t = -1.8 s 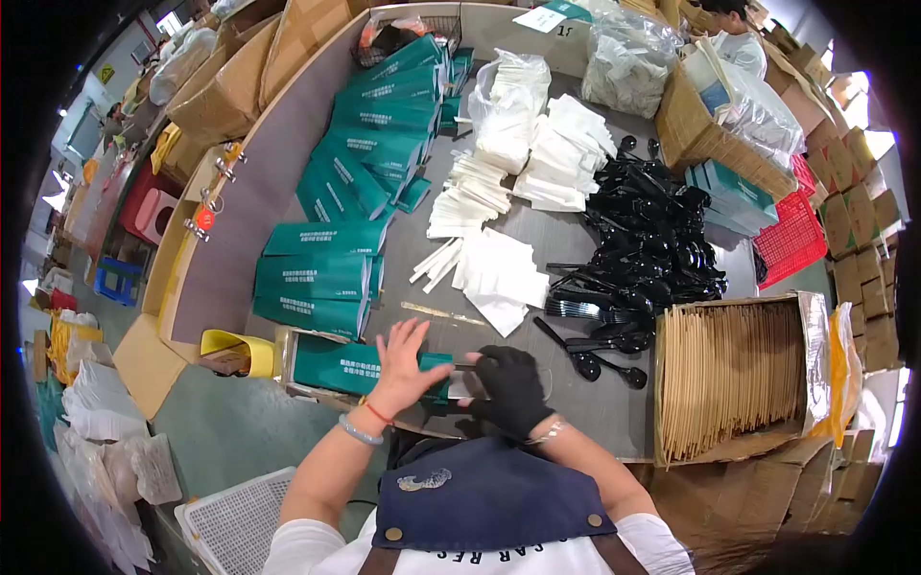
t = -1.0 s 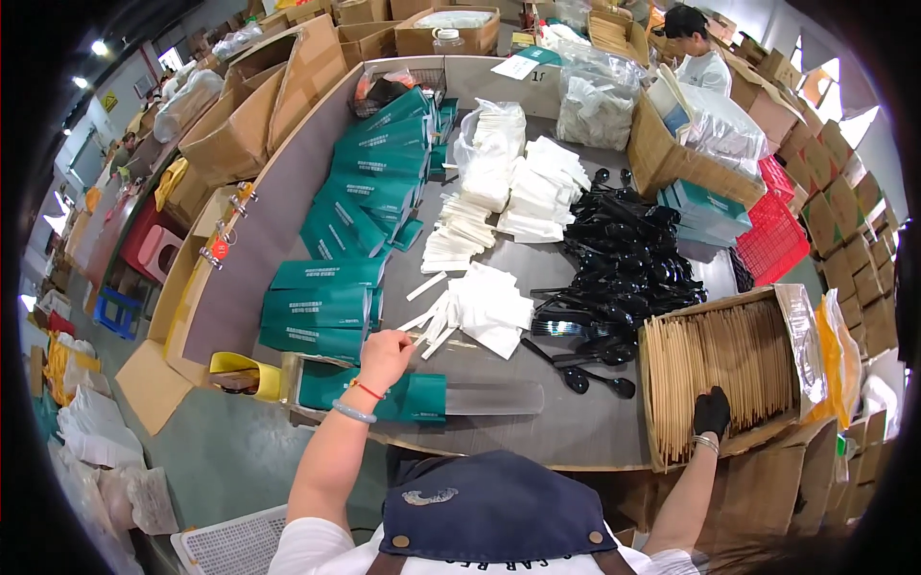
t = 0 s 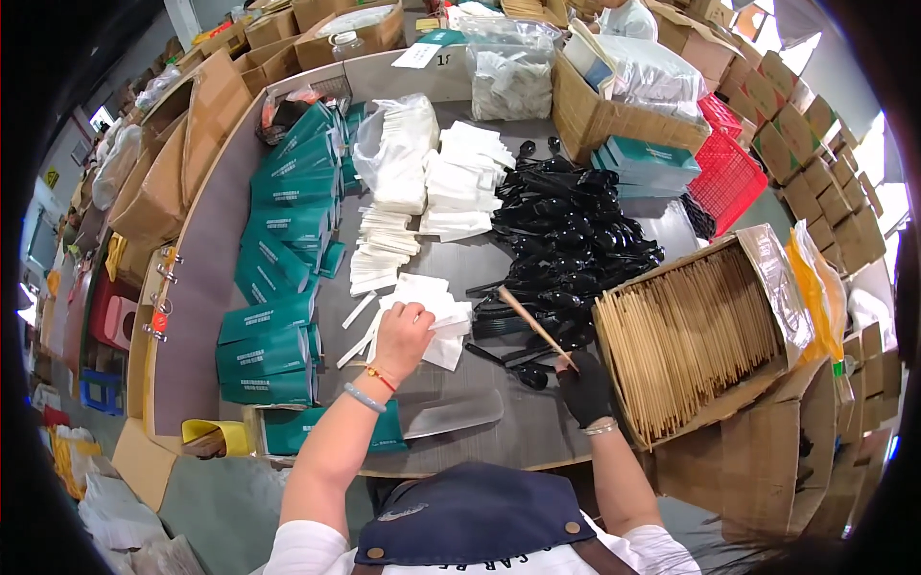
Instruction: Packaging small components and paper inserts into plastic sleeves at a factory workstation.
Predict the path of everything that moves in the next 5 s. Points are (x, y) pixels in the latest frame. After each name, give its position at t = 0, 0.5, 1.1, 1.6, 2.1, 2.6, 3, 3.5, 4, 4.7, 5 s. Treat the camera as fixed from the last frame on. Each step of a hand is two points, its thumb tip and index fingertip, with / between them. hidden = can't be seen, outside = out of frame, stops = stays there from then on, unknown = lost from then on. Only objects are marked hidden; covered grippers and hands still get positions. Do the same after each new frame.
metal guide scoop: (455, 414) (455, 414) (455, 414) (455, 414) (446, 418) (439, 411) (410, 422) (437, 411) stops
teal printed sleeve: (334, 428) (334, 428) (326, 430) (344, 429) (335, 424) (263, 380) stops
pair of wooden chopsticks: (535, 325) (498, 352) (451, 412) (460, 426) hidden hidden hidden hidden hidden hidden hidden
pair of wooden chopsticks: hidden hidden hidden hidden hidden hidden hidden hidden hidden (518, 380) (421, 418)
white napkin and toothpick packet: (446, 322) (445, 416) (436, 426) hidden hidden hidden hidden hidden hidden hidden hidden
white napkin and toothpick packet: hidden hidden hidden hidden hidden hidden hidden hidden (448, 317) (451, 419) (449, 428)
black plastic spoon: (518, 369) (538, 377) (451, 407) (443, 414) hidden hidden hidden hidden hidden hidden hidden
black plastic spoon: (573, 373) (573, 373) (573, 373) (573, 373) (573, 373) (573, 373) (573, 373) (573, 373) (573, 373) (538, 388) (504, 399)
left hand: (431, 335)/(432, 319) (428, 431)/(425, 413) (406, 453)/(394, 414) (424, 446)/(424, 405) (408, 436)/(421, 421) (413, 427)/(371, 392) (415, 430)/(372, 389) (377, 375)/(375, 376) (431, 328)/(427, 308) (427, 436)/(427, 426) (425, 444)/(431, 437)
right hand: (563, 362)/(568, 356) (528, 387)/(541, 373) (501, 419)/(494, 402) (485, 425)/(480, 417) (479, 436)/(481, 399) (499, 433)/(503, 395) (449, 446)/(448, 407) (674, 365)/(681, 360) (685, 374)/(691, 380) (558, 390)/(562, 383) (468, 417)/(470, 409)

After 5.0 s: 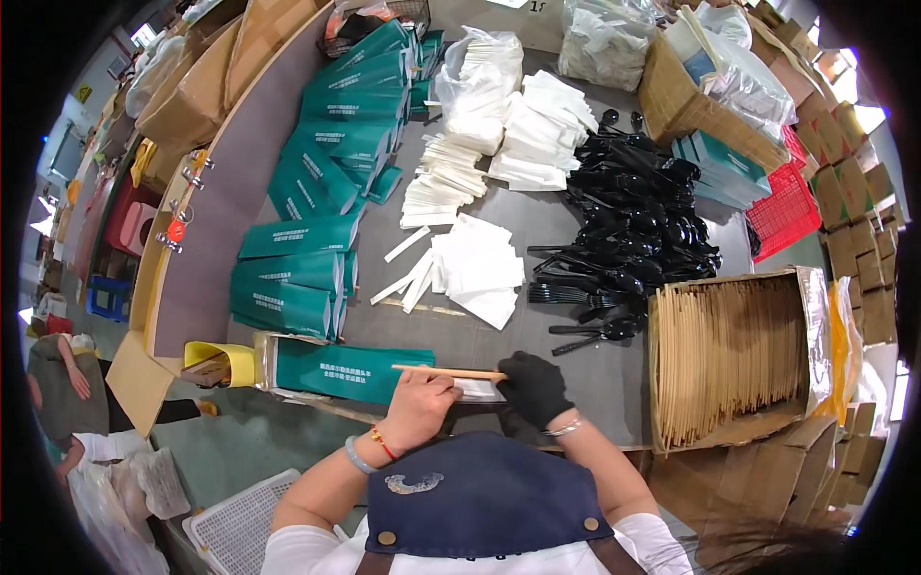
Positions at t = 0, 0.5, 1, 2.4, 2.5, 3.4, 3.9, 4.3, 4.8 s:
metal guide scoop: (482, 391) (482, 391) (491, 379) (502, 377) stops
teal printed sleeve: (353, 372) (364, 374) (377, 373) (280, 297) stops
pair of wooden chopsticks: (449, 372) (475, 390) hidden hidden hidden hidden hidden hidden hidden
pair of wooden chopsticks: hidden hidden hidden hidden hidden (617, 316) (526, 350) (485, 370) (484, 382)
white napkin and toothpick packet: hidden hidden hidden hidden hidden (504, 299) (488, 380) (477, 382) hidden
black plastic spoon: (542, 370) (478, 375) hidden hidden hidden hidden hidden hidden hidden
left hand: (449, 403)/(457, 396) (450, 412)/(454, 367) (453, 398)/(480, 374) (394, 302)/(385, 283) (388, 297)/(382, 289) (477, 315)/(471, 307) (458, 407)/(470, 393) (437, 407)/(440, 365) (442, 402)/(450, 362)
right hand: (499, 381)/(502, 373) (498, 406)/(486, 386) (492, 399)/(506, 366) (556, 359)/(569, 337) (634, 351)/(651, 339) (643, 363)/(644, 354) (572, 354)/(570, 347) (529, 380)/(527, 362) (513, 383)/(522, 375)

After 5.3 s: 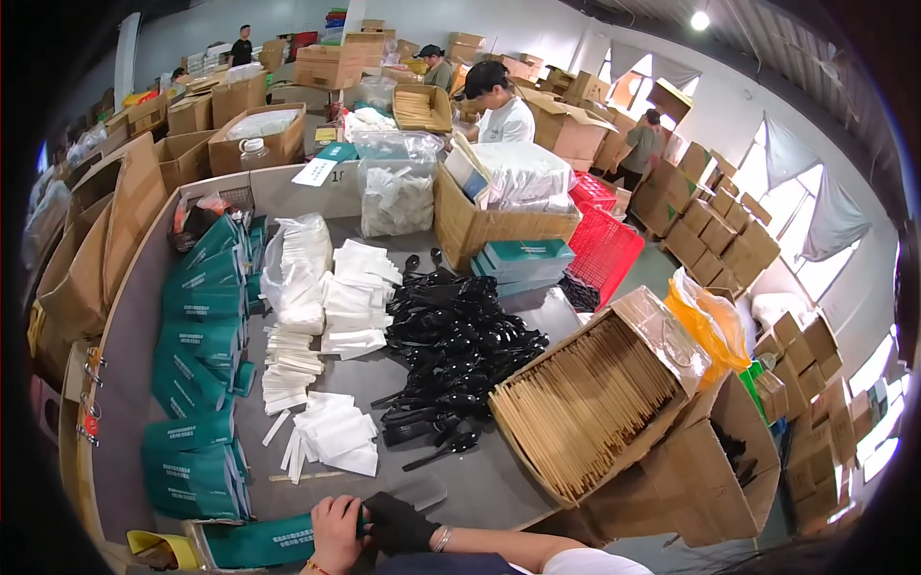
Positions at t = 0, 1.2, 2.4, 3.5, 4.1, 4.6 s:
metal guide scoop: (417, 496) (389, 507) stops
teal printed sleeve: (281, 540) (185, 493) (185, 493) (185, 493) hidden hidden
pair of wooden chopsticks: hidden hidden hidden (443, 421) (388, 444) (386, 459)
left hand: (368, 540)/(363, 504) (345, 530)/(304, 500) (281, 474)/(278, 476) (352, 476)/(342, 465) (357, 518)/(350, 503) (359, 539)/(356, 523)
right hand: (375, 523)/(377, 509) (435, 515)/(427, 481) (583, 426)/(587, 416) (465, 458)/(465, 454) (431, 459)/(434, 449) (382, 496)/(380, 486)

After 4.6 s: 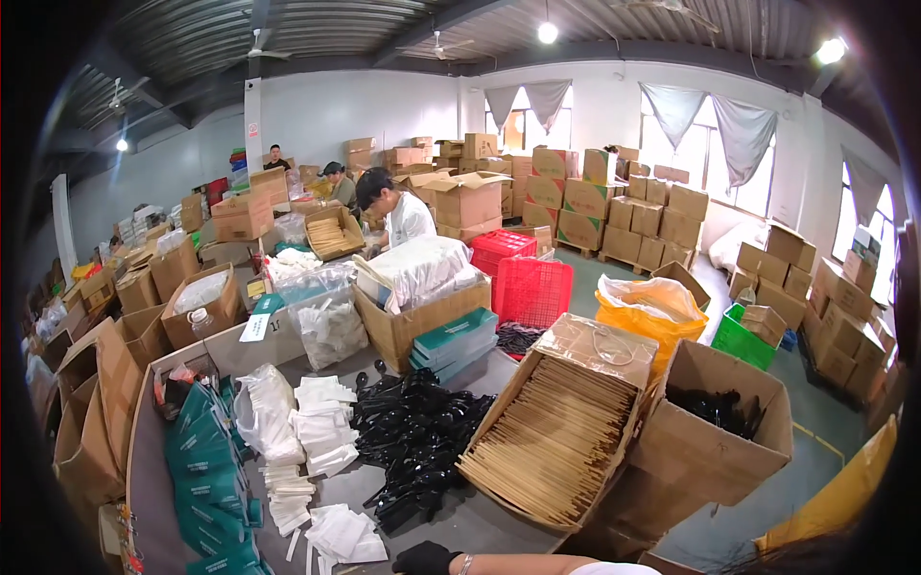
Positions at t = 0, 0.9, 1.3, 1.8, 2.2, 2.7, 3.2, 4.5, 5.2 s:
metal guide scoop: outside outside outside outside outside (432, 555) (437, 557) outside outside
pile of teal sleeves: (230, 570) (230, 570) (230, 570) (230, 570) (230, 570) outside (210, 506) (219, 541) (219, 541)
pair of wooden chopsticks: (396, 548) (400, 572) outside hidden hidden hidden hidden hidden hidden
left hand: outside outside outside outside outside outside (275, 538)/(229, 501) outside outside
right hand: outside/(400, 571) (444, 561)/(427, 554) (445, 572)/(437, 574) outside outside/(412, 573) (458, 565)/(456, 543) (464, 568)/(462, 541) outside/(434, 561) outside

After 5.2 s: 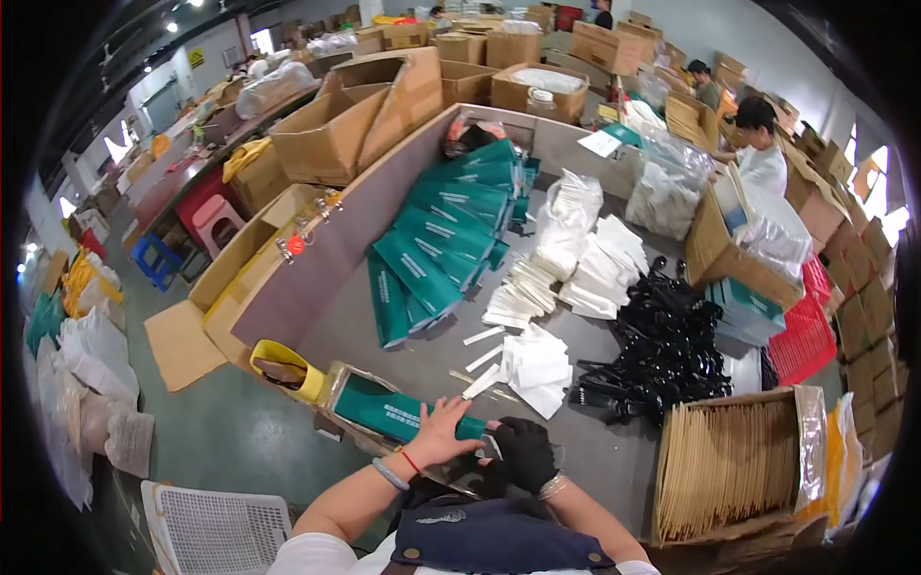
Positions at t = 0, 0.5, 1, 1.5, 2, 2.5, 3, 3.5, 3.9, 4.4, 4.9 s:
metal guide scoop: (491, 444) (523, 457) (523, 457) (523, 457) (523, 457) (523, 457) (523, 457) (528, 457) (532, 450) (498, 448) (525, 458)
teal printed sleeve: (403, 417) (418, 420) (418, 420) (418, 420) (418, 420) (412, 419) (429, 427) (431, 421) (377, 340) stops
pair of wooden chopsticks: hidden hidden (739, 449) (613, 356) (584, 372) (515, 450) (521, 466) hidden hidden hidden hidden
white napkin and toothpick packet: hidden hidden (524, 374) (518, 456) (506, 453) (503, 457) hidden hidden hidden hidden hidden
left hand: (483, 444)/(469, 400) (471, 362)/(469, 362) (521, 387)/(519, 373) (498, 455)/(504, 448) (480, 470)/(487, 463) (463, 472)/(478, 440) (484, 473)/(503, 435) (491, 454)/(504, 451) (470, 440)/(461, 401) (484, 444)/(468, 402) (479, 389)/(475, 387)
right hand: (488, 456)/(500, 426) (704, 491)/(713, 489) (709, 481)/(702, 483) (629, 391)/(636, 388) (609, 397)/(615, 393) (548, 472)/(548, 454) (540, 474)/(541, 464) (534, 478)/(547, 446) (558, 479)/(578, 449) (499, 475)/(517, 444) (702, 498)/(712, 501)

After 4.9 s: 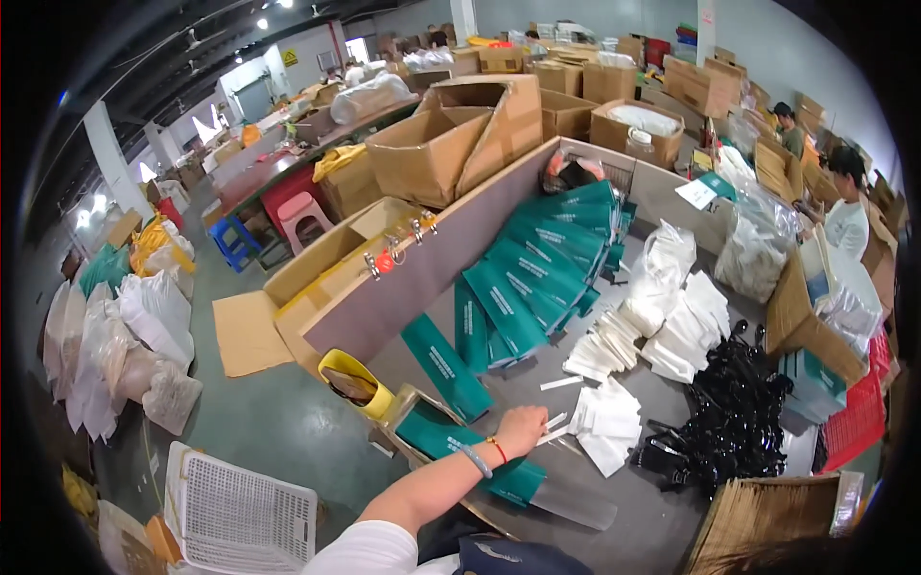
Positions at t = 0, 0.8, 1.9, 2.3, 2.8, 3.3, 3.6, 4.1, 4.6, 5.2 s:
metal guide scoop: (574, 505) (574, 505) (574, 505) (574, 505) (574, 505) (575, 505) (594, 493) (559, 505) (567, 504) (567, 504)
teal printed sleeve: (463, 453) (463, 453) (463, 453) (463, 453) (476, 460) (482, 463) (461, 367) (446, 360) stops
pair of wooden chopsticks: hidden hidden (657, 421) (549, 484) (564, 509) hidden hidden hidden hidden hidden
white napkin and toothpick packet: hidden (601, 456) (570, 503) (557, 504) hidden hidden hidden hidden hidden hidden
left hand: (542, 428)/(539, 426) (574, 467)/(578, 461) (551, 503)/(560, 490) (517, 520)/(542, 498) (529, 513)/(558, 481) (545, 500)/(562, 498) (504, 432)/(519, 415) (529, 489)/(517, 440) (529, 426)/(522, 423) (578, 458)/(580, 452)
right hand: (728, 567)/(737, 571) (738, 547)/(741, 537) (677, 452)/(685, 446) (579, 513)/(586, 497) (586, 521)/(587, 507) (571, 521)/(593, 494) (605, 525)/(634, 499) (570, 533)/(593, 502) (713, 530)/(727, 524) (739, 566)/(745, 563)

